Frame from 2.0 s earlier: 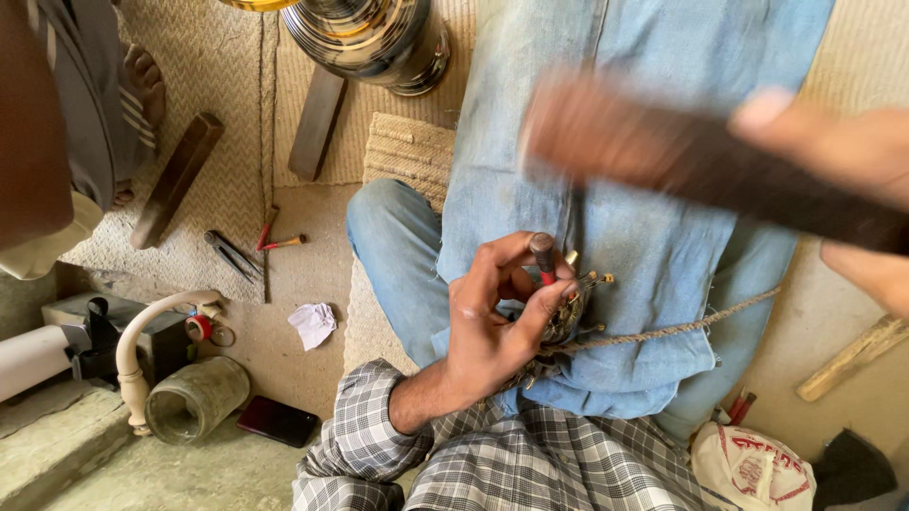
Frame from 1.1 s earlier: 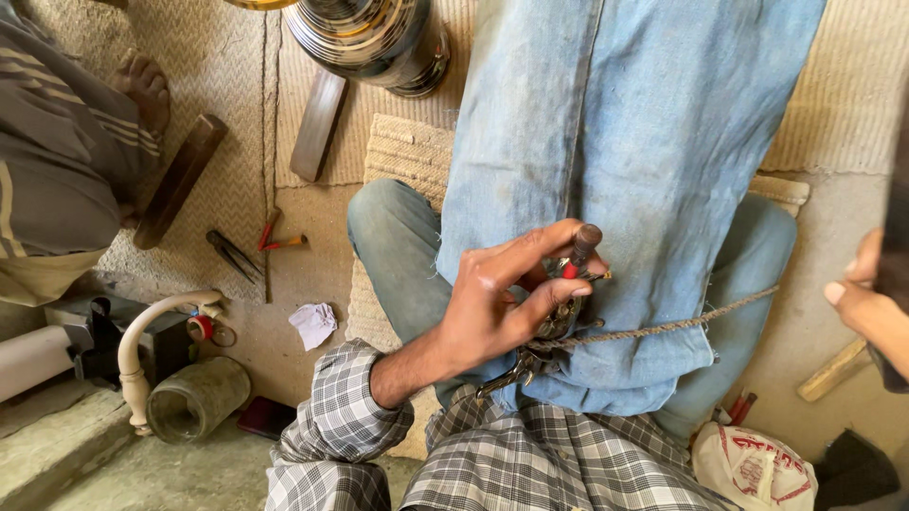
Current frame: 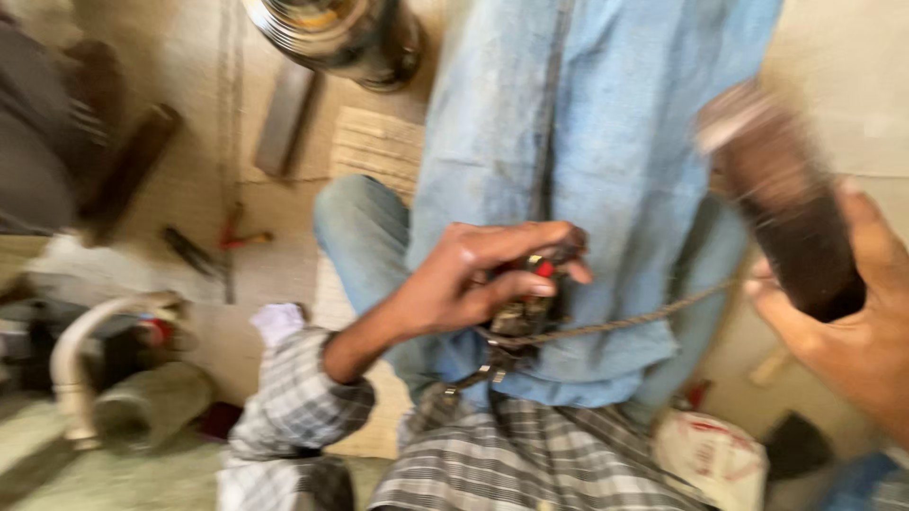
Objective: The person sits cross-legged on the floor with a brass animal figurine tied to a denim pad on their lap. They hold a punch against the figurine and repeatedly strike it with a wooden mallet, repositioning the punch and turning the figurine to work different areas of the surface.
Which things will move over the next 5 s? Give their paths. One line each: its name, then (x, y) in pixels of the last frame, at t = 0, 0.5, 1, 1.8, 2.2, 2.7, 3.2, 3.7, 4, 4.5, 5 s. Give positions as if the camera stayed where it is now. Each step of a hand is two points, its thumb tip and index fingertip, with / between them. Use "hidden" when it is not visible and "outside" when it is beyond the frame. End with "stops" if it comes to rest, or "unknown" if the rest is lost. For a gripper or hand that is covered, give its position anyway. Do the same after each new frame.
dark wooden mallet stick: (781, 206) (782, 158) (733, 176) (675, 202) (648, 129) (689, 163) (744, 251) (801, 318) (885, 468) (682, 362) (793, 345)
red-banded metal punch: (554, 261) (553, 261) (549, 266) (535, 267) (774, 234) (531, 263) (564, 278) (581, 314) (586, 337) (574, 343) (576, 235)
left hand: (546, 291)/(570, 225) (548, 301)/(584, 223) (546, 298)/(568, 233) (524, 292)/(536, 243) (542, 281)/(548, 227) (524, 293)/(524, 240) (554, 312)/(585, 247) (563, 330)/(618, 297) (557, 347)/(625, 331) (549, 350)/(607, 356) (579, 266)/(610, 204)
right hand: (757, 291)/(846, 195) (779, 275)/(875, 148) (763, 272)/(785, 162) (763, 270)/(753, 150) (831, 243)/(680, 162) (759, 271)/(705, 163) (774, 306)/(817, 229) (736, 352)/(808, 308) (749, 371)/(792, 371) (724, 379)/(755, 361) (688, 343)/(741, 318)

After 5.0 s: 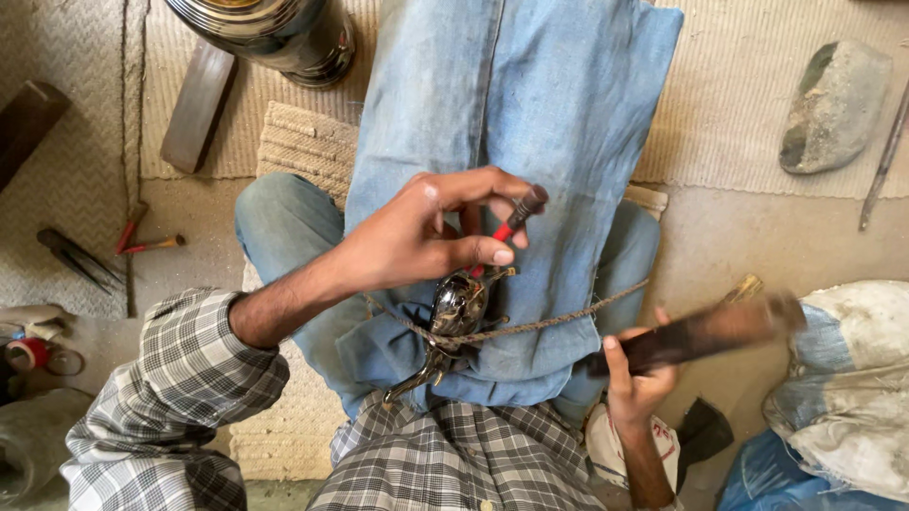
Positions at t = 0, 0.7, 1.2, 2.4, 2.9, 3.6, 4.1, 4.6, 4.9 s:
dark wooden mallet stick: (696, 335) (661, 320) (694, 311) (689, 329) (739, 308) (714, 336) (681, 270) (737, 220) (633, 235)
red-banded metal punch: (506, 231) (533, 253) (535, 261) (530, 281) (532, 266) (527, 285) (517, 259) (506, 244) (494, 234)
left hand: (510, 261)/(536, 201) (526, 277)/(574, 234) (525, 289)/(582, 247) (518, 307)/(580, 285) (529, 290)/(586, 247) (514, 309)/(578, 288) (517, 284)/(572, 227) (508, 274)/(537, 205) (497, 264)/(523, 197)
right hand: (610, 338)/(654, 313) (596, 353)/(660, 311) (617, 344)/(703, 299) (614, 355)/(664, 331) (639, 344)/(719, 308) (626, 352)/(664, 339) (639, 322)/(699, 278) (668, 294)/(733, 218) (645, 307)/(672, 225)

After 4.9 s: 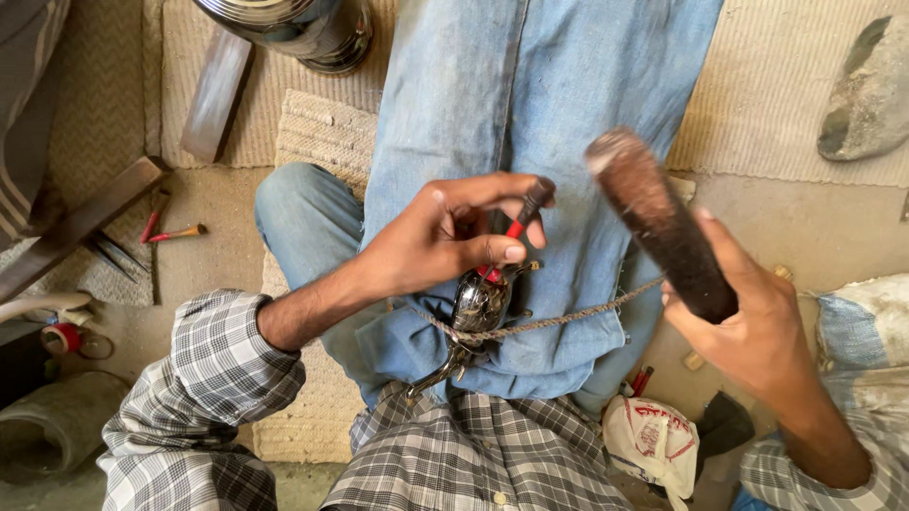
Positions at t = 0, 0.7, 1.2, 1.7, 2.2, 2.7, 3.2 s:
dark wooden mallet stick: (662, 227) (722, 262) (791, 285) (811, 318) (744, 393) (773, 306) (807, 219)
red-banded metal punch: (517, 227) (539, 264) (540, 281) (435, 307) outside (449, 258) (493, 261)
left hand: (520, 257)/(548, 188) (532, 292)/(581, 231) (527, 302)/(587, 256) (474, 318)/(479, 301) outside (476, 276)/(455, 229) (497, 288)/(503, 220)
right hand: (673, 302)/(705, 217) (677, 320)/(736, 257) (690, 330)/(721, 316) (696, 333)/(782, 315) (647, 343)/(731, 348) (647, 342)/(701, 309) (697, 315)/(787, 241)

